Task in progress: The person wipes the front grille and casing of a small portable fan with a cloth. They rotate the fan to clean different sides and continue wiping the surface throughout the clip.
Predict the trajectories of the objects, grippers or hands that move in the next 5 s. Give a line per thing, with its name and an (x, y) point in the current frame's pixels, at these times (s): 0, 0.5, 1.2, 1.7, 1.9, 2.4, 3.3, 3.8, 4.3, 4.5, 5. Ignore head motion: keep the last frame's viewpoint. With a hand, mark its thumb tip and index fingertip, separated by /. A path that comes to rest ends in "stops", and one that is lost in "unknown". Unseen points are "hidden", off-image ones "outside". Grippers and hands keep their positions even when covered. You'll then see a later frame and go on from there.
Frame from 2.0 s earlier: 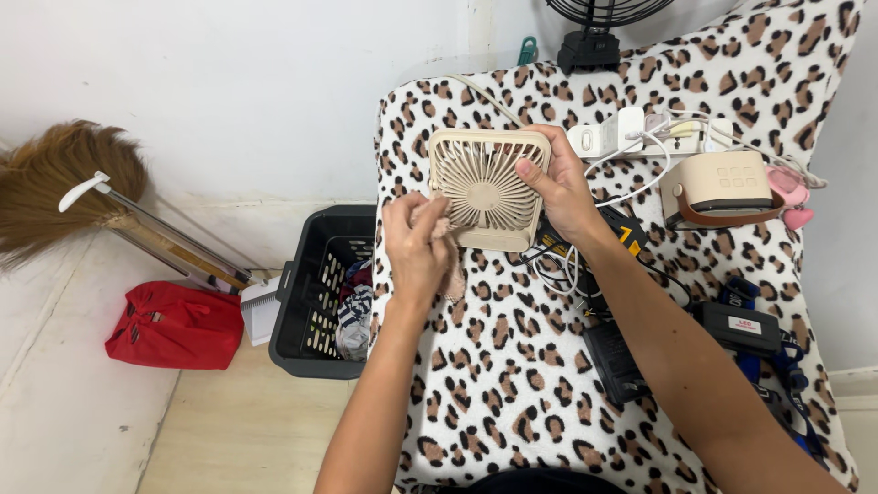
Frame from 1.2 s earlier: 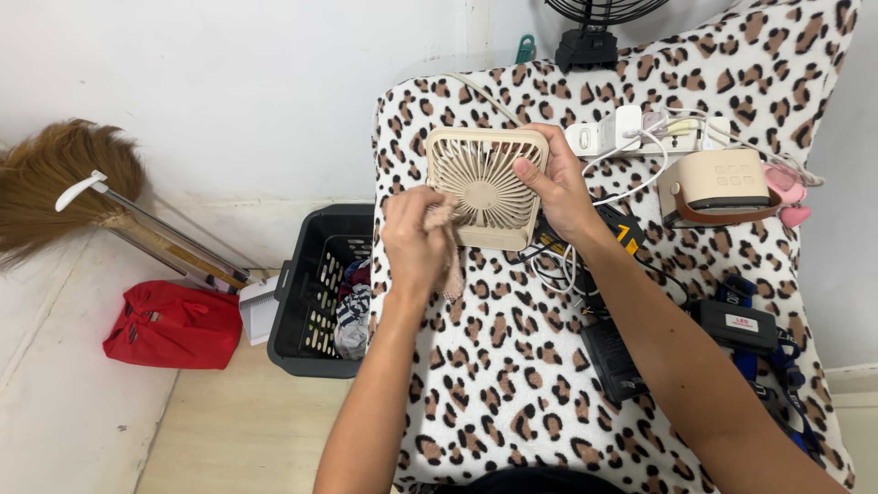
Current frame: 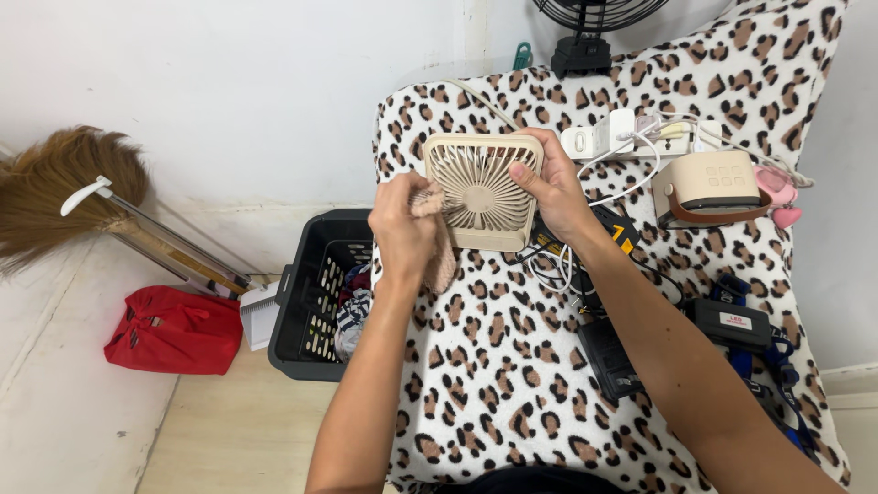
pinkish beige cloth: (438, 240) (448, 246) (443, 230) (456, 229) (445, 225) (443, 232) (417, 255) (442, 242) (449, 244) (442, 241) (439, 235)
left hand: (424, 195)/(425, 190) (435, 201)/(437, 193) (426, 190)/(434, 165) (444, 196)/(463, 177) (430, 184)/(441, 164) (428, 190)/(439, 175) (401, 212)/(400, 198) (440, 202)/(452, 189) (466, 206)/(470, 193) (494, 223)/(507, 204) (488, 211)/(502, 191)
right hand: (511, 164)/(513, 138) (512, 164)/(513, 139) (511, 145)/(509, 126) (506, 140)/(503, 124) (505, 142)/(501, 125) (504, 143)/(502, 124) (514, 133)/(512, 121) stops

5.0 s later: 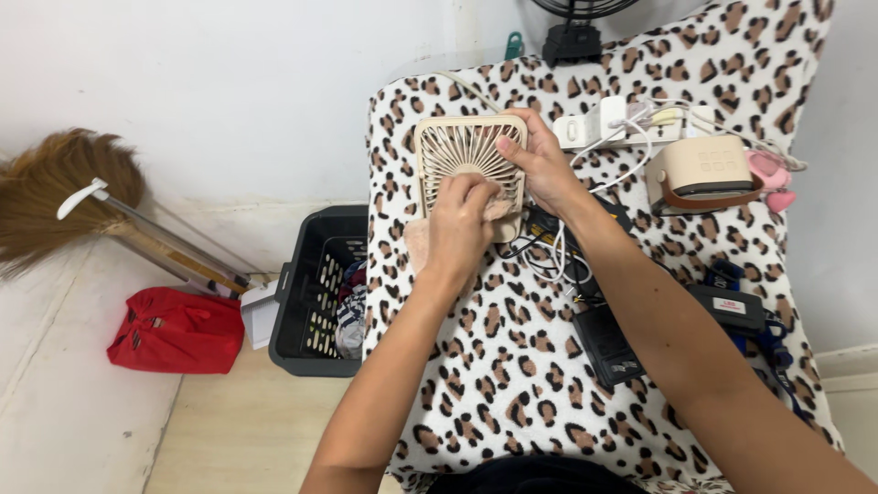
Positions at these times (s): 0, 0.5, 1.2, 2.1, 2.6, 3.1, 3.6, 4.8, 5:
small beige portable fan: (471, 178) (471, 179) (471, 181) (458, 202) (465, 206) (472, 186) stops
pinkish beige cloth: (434, 236) (453, 236) (445, 232) (424, 241) (405, 235) (427, 212) (450, 207) (454, 209) (442, 195)
left hand: (481, 210)/(494, 190) (454, 200)/(459, 187) (419, 186)/(423, 171) (432, 179)/(434, 175) (401, 165)/(403, 161) (411, 162)/(416, 145) (466, 174)/(464, 168) (461, 178)/(466, 167) (438, 153)/(440, 136)
right hand: (501, 137)/(500, 117) (501, 138)/(498, 121) (501, 140)/(500, 123) (462, 212)/(476, 133) (471, 184)/(488, 144) (491, 152)/(495, 130) (490, 151)/(485, 127) stops

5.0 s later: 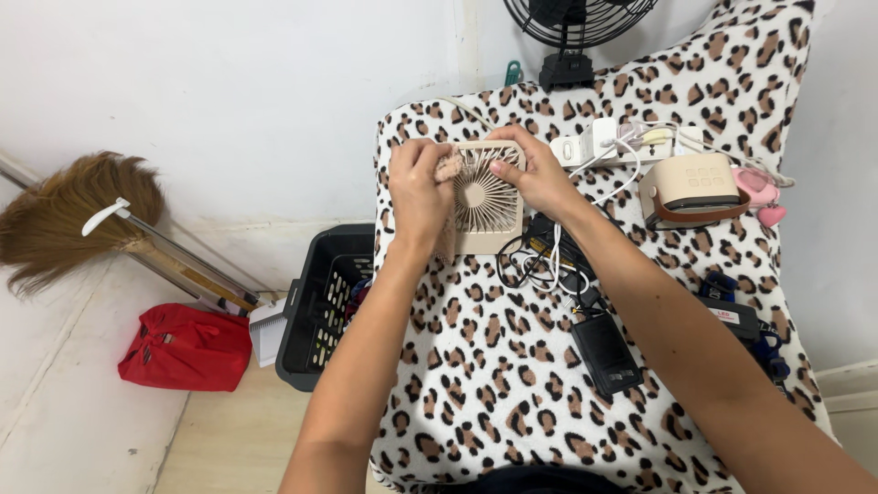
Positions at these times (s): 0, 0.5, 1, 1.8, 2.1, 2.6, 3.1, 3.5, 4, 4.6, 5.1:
pinkish beige cloth: (447, 209) (426, 228) (435, 231) (447, 223) (437, 253) (436, 254) (436, 254) (434, 254) (435, 258) (446, 254) (448, 251)
left hand: (444, 169)/(446, 153) (413, 190)/(416, 175) (428, 188)/(434, 180) (445, 218)/(455, 198) (440, 220)/(441, 213) (437, 228)/(435, 219) (428, 218)/(427, 215) (426, 216)/(422, 208) (430, 234)/(429, 226) (454, 237)/(449, 229) (454, 239)/(450, 232)
right hand: (488, 163)/(484, 144) (489, 161)/(486, 141) (486, 164)/(485, 144) (491, 159)/(489, 141) (491, 161)/(488, 142) (486, 164)/(485, 143) (498, 171)/(501, 144) (494, 176)/(498, 144) (492, 174)/(499, 146) (488, 196)/(496, 143) (491, 195)/(499, 141)

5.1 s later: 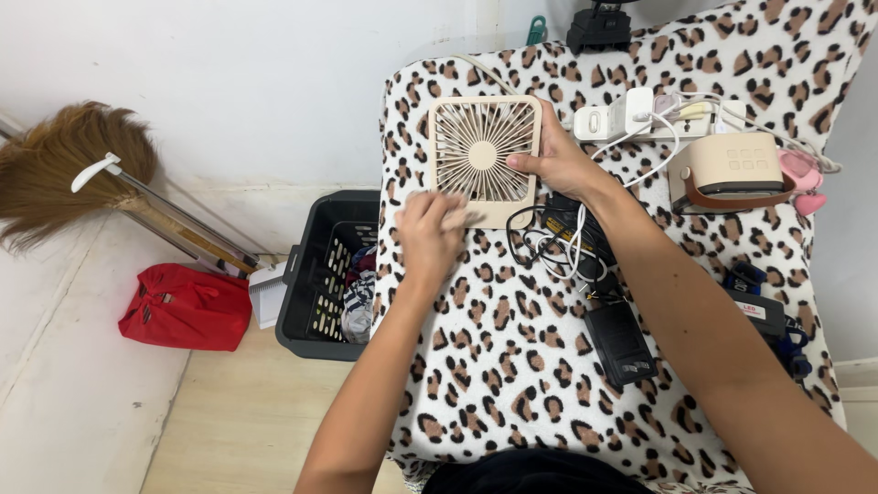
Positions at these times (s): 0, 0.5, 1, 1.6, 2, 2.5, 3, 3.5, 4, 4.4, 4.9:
pinkish beige cloth: (457, 221) (433, 229) (435, 233) (421, 235) (438, 232) (434, 228) (437, 225) (457, 224) (456, 220) (450, 222) (459, 231)
left hand: (464, 208)/(460, 201) (480, 229)/(494, 219) (502, 228)/(506, 223) (457, 246)/(467, 223) (491, 227)/(507, 209) (492, 213)/(504, 198) (498, 188)/(507, 166) (513, 184)/(524, 161) (517, 167)/(520, 157) (429, 182)/(432, 171) (438, 192)/(441, 181)
right hand: (506, 160)/(517, 100) (504, 155)/(512, 108) (503, 154)/(511, 107) (506, 151)/(516, 107) (506, 154)/(514, 108) (545, 97)/(510, 101) (548, 103)/(519, 95) (544, 101)/(516, 95) (534, 109)/(516, 97) stops

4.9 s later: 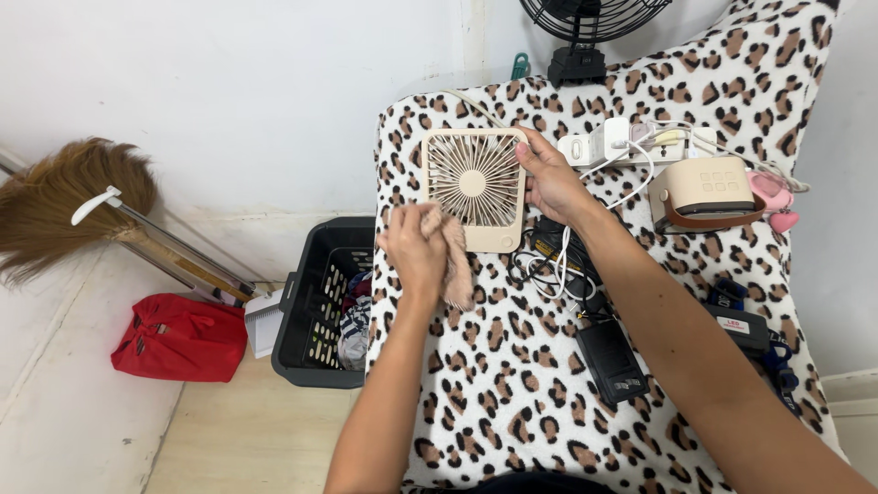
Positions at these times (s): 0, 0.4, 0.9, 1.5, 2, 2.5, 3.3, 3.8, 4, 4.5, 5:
small beige portable fan: (472, 191) (472, 192) (468, 188) (468, 187) (464, 181) (467, 173) (454, 171) (478, 166) (480, 169) (492, 173) (492, 173)
pinkish beige cloth: (453, 257) (472, 251) (518, 243) (498, 241) (482, 253) (529, 196) (544, 180) (534, 207) (534, 211) (531, 223) (544, 214)
left hand: (432, 219)/(435, 209) (495, 233)/(494, 222) (512, 172)/(503, 162) (447, 172)/(445, 171) (433, 160)/(433, 159) (438, 148)/(437, 148) (426, 146)/(417, 149) (450, 140)/(445, 138) (455, 145)/(446, 142) (465, 152)/(453, 142) (463, 151)/(455, 138)
right hand: (519, 143)/(505, 133) (520, 143)/(503, 131) (502, 161)/(496, 118) (489, 179)/(505, 110) (477, 229)/(501, 194) (539, 154)/(526, 121) (556, 137)/(573, 74) (533, 150)/(540, 145) (536, 146)/(548, 134) (533, 153)/(524, 153) (535, 156)/(524, 155)

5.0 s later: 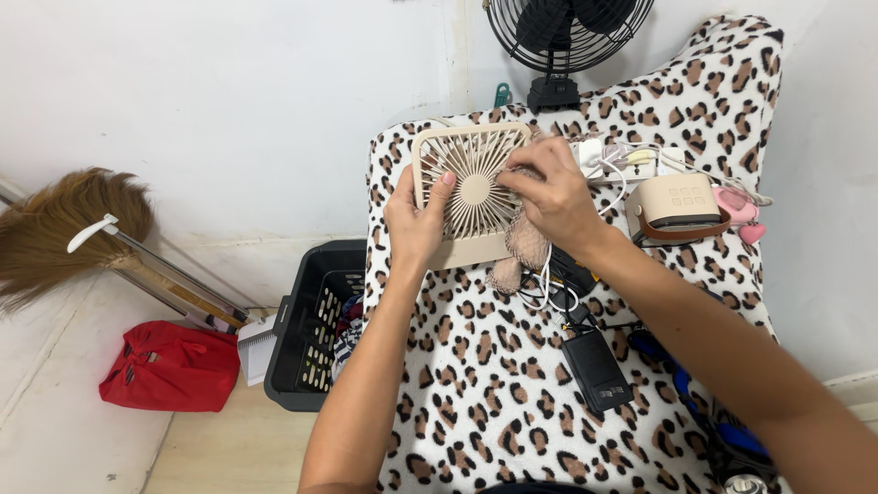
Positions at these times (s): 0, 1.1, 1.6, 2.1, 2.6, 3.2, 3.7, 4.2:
small beige portable fan: (475, 195) (486, 198) (481, 199) (481, 203) (486, 201) (530, 188) (599, 197) (662, 211)
pinkish beige cloth: (524, 232) (535, 223) (538, 213) (534, 216) (534, 219) (591, 216) (698, 213) (782, 205)
left hand: (447, 175)/(439, 164) (462, 178)/(452, 170) (456, 176)/(448, 168) (456, 182)/(448, 174) (458, 176)/(454, 169) (491, 153)/(497, 148) (578, 168)/(569, 148) (641, 169)/(643, 154)
right hand: (514, 178)/(504, 178) (525, 149)/(519, 157) (538, 144)/(539, 139) (520, 147)/(516, 147) (518, 145)/(513, 143) (583, 154)/(561, 138) (671, 152)/(653, 130) (757, 173)/(732, 149)

